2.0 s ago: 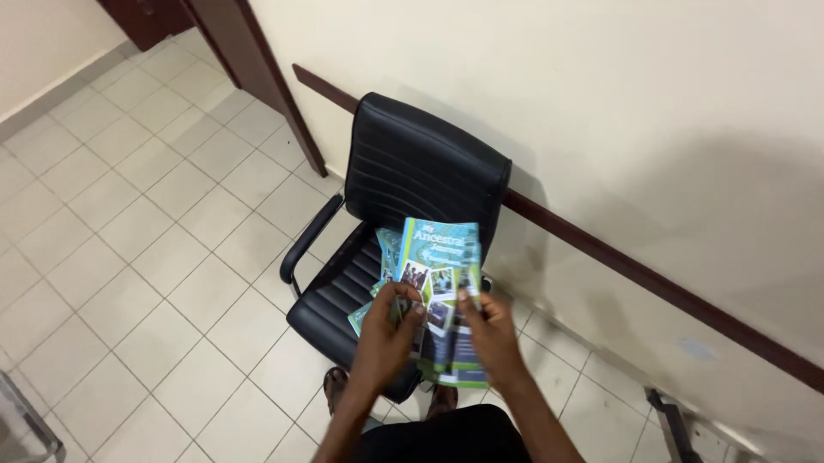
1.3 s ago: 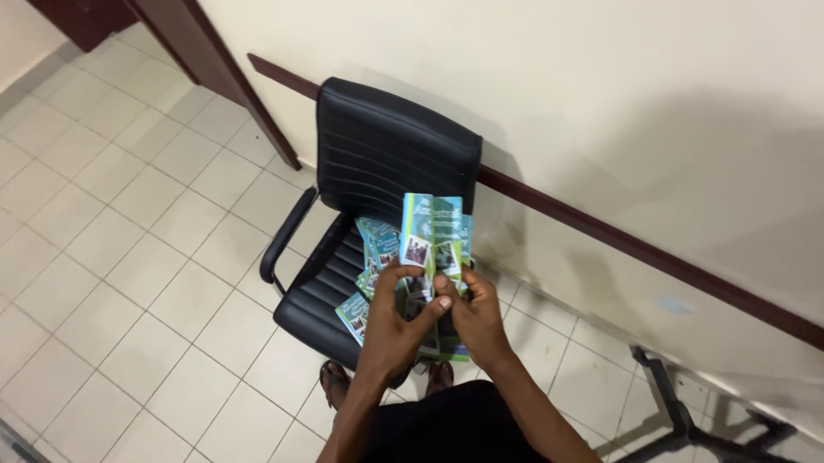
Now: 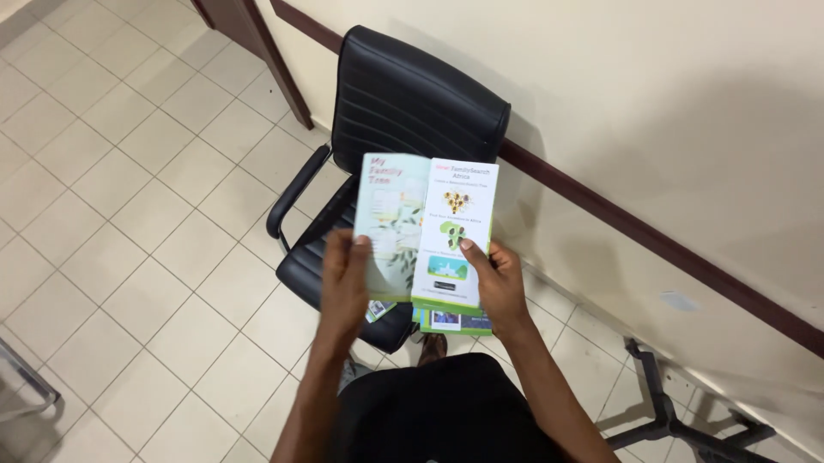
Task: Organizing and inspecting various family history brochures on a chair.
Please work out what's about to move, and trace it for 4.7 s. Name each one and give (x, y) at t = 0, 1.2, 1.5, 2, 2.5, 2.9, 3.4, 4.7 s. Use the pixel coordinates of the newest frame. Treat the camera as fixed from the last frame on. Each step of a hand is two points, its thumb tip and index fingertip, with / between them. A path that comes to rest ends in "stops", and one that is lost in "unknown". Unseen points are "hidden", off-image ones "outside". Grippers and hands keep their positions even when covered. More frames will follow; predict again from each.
blue family history brochure: (427, 231) (419, 249) (419, 251) (406, 233) (441, 228) (432, 247) (408, 239) (366, 278)
blue family history brochure: (453, 320) (472, 238) (473, 242) (516, 234) (524, 225) (511, 237) (460, 263) (431, 226)
left hand: (361, 238)/(368, 243) (422, 277)/(435, 256) (422, 278)/(432, 257) (336, 264)/(342, 233) (313, 228)/(366, 237) (401, 253)/(372, 224) (399, 243)/(384, 212) (352, 272)/(346, 269)
right hand: (466, 244)/(453, 251) (463, 257)/(445, 268) (458, 258)/(443, 264) (502, 245)/(488, 244) (503, 240)/(490, 235) (489, 254)/(480, 252) (454, 264)/(453, 267) (431, 226)/(429, 224)

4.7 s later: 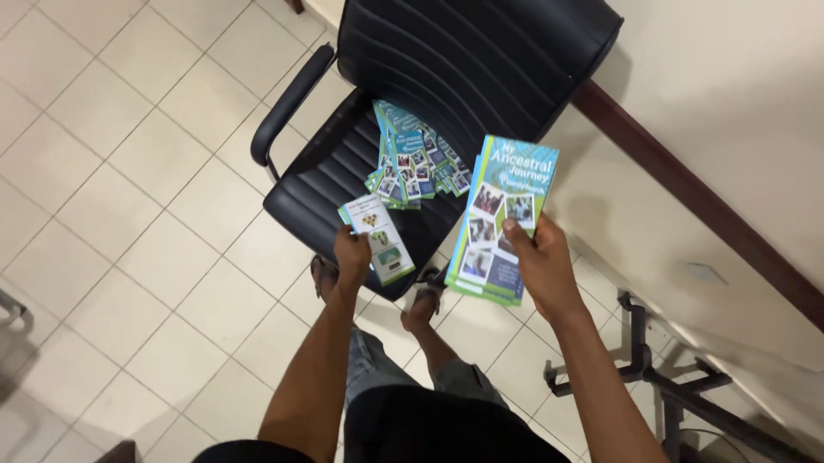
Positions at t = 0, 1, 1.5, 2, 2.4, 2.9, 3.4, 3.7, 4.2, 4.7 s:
blue family history brochure: (379, 239) (362, 236) stops
blue family history brochure: (503, 220) (480, 239) (503, 257) (522, 212) (507, 227) (541, 248) (522, 270) (509, 267) (524, 260) (548, 257)
blue family history brochure: hidden hidden (550, 229) (572, 209) (584, 184) (617, 207) (609, 217) (594, 212) (615, 215) (587, 205)
left hand: (363, 233)/(354, 228) (397, 218)/(398, 215) (472, 269)/(475, 266) (545, 267)/(535, 260) (528, 244)/(524, 234) (499, 251)/(520, 247) (541, 280)/(517, 246) (469, 266)/(493, 250) (471, 261)/(495, 241) (592, 304)/(563, 273)
right hand: (506, 222)/(499, 216) (483, 236)/(478, 236) (508, 258)/(501, 256) (541, 252)/(510, 264) (560, 231)/(533, 210) (586, 243)/(556, 248) (554, 265)/(544, 233) (547, 265)/(531, 238) (559, 264)/(541, 256) (536, 274)/(530, 263)

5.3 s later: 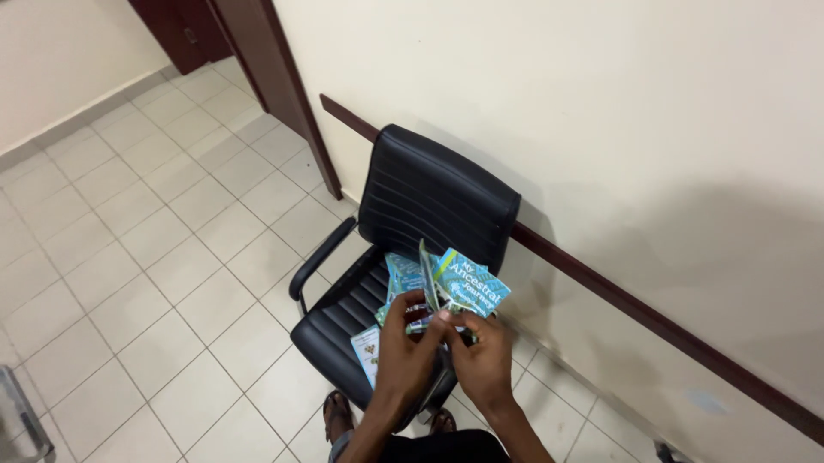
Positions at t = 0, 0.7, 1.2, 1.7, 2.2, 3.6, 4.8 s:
blue family history brochure: (429, 293) (423, 314) (431, 321) (433, 310) (429, 305) (431, 302) (358, 328)
blue family history brochure: (470, 287) (464, 298) (528, 277) (550, 282) (544, 268) (494, 284) (463, 282)
blue family history brochure: hidden hidden (513, 241) hidden hidden (471, 254) (464, 245)
left hand: (440, 312)/(420, 292) (420, 320)/(405, 293) (391, 305)/(416, 314) (364, 296)/(387, 306) (346, 297)/(374, 291) (422, 313)/(427, 298) (348, 330)/(335, 309)
right hand: (446, 323)/(447, 327) (435, 337)/(442, 347) (479, 308)/(495, 288) (517, 302)/(499, 314) (512, 297)/(497, 295) (460, 320)/(457, 302) (456, 288)/(454, 283)

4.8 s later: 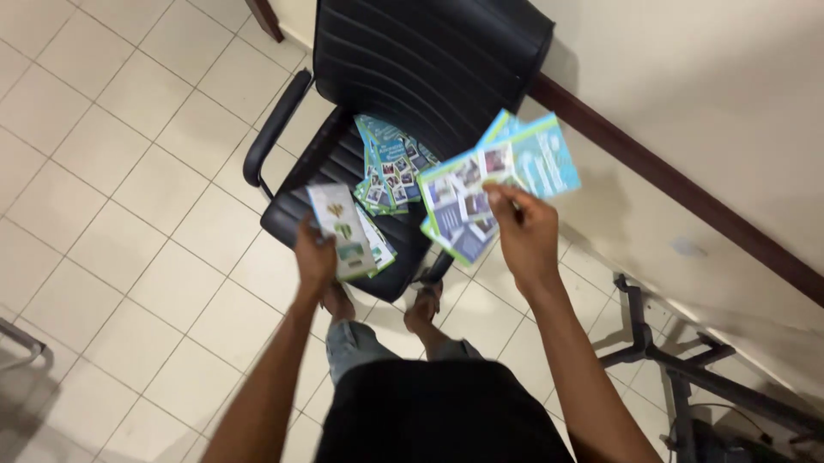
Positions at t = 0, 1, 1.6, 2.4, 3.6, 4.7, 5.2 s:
blue family history brochure: (341, 231) (382, 274) stops
blue family history brochure: (496, 184) (417, 218) (388, 221) (404, 219) (406, 221) (449, 175) (473, 197)
blue family history brochure: (497, 131) (425, 280) (453, 235) (442, 283) (558, 165) (631, 145) (605, 169)
left hand: (330, 237)/(308, 214) (368, 238)/(376, 221) (365, 276)/(365, 266) (364, 268)/(343, 237) (334, 231)/(340, 219) (294, 213)/(363, 191) (430, 242)/(391, 183)
right hand: (489, 195)/(482, 186) (431, 226)/(472, 174) (443, 230)/(441, 195) (414, 258)/(417, 276) (524, 211)/(494, 222) (587, 179)/(549, 191) (615, 209)/(548, 203)

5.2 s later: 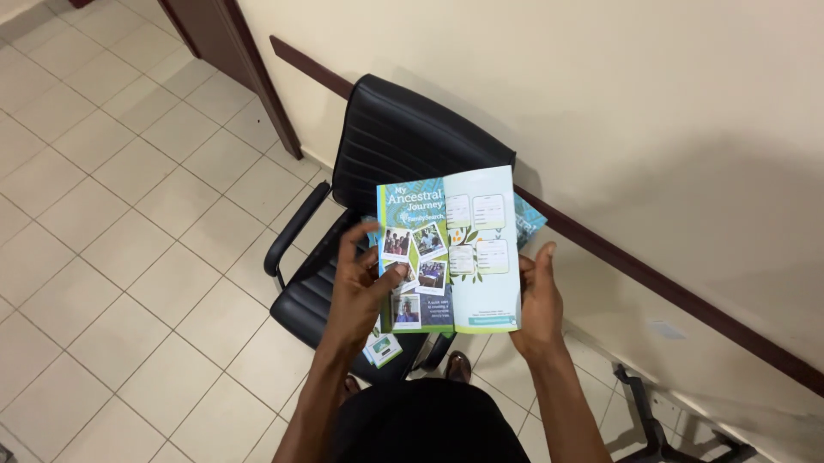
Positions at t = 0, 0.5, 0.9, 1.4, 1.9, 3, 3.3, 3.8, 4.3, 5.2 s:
blue family history brochure: (448, 252) (418, 261) (374, 263) (353, 322) stops
blue family history brochure: (527, 221) (460, 255) (451, 248) (438, 266) (419, 271) (431, 274) (438, 259) (449, 271) (421, 270) (416, 248)
left hand: (407, 267)/(381, 227) (393, 264)/(403, 252) (353, 266)/(340, 251) (341, 320)/(336, 321) (357, 286)/(365, 286) (450, 330)/(407, 262) (454, 309)/(425, 256) (464, 291)/(429, 237) (388, 268)/(411, 264) (336, 260)/(363, 248)
right hand: (535, 248)/(493, 247) (426, 275)/(423, 270) (448, 256)/(441, 248) (442, 267)/(439, 262) (431, 267)/(428, 252) (430, 262)/(429, 270) (458, 239)/(437, 266) (436, 264)/(451, 276) (481, 255)/(507, 225) (503, 247)/(488, 240)

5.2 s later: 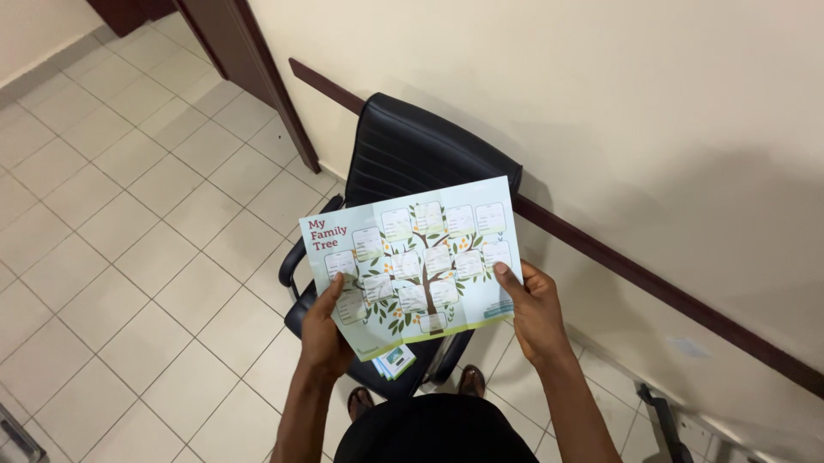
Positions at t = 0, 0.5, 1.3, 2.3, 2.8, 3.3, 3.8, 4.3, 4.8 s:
blue family history brochure: (415, 266) (419, 271) (419, 267) (387, 277) (368, 254) (370, 285) (369, 296) (387, 289) (387, 289)
left hand: (339, 278)/(366, 266) (337, 276)/(367, 266) (397, 295)/(347, 251) (365, 273)/(367, 281) (402, 339)/(405, 336) (346, 305)/(348, 311) (351, 299)/(355, 301) (369, 297)/(373, 297) (385, 285)/(388, 286)
right hand: (498, 266)/(485, 259) (503, 267)/(488, 258) (484, 270)/(469, 264) (443, 321)/(439, 310) (415, 332)/(415, 333) (395, 347)/(402, 328) (386, 332)/(394, 328) (394, 300)/(399, 290) (408, 293)/(411, 290)

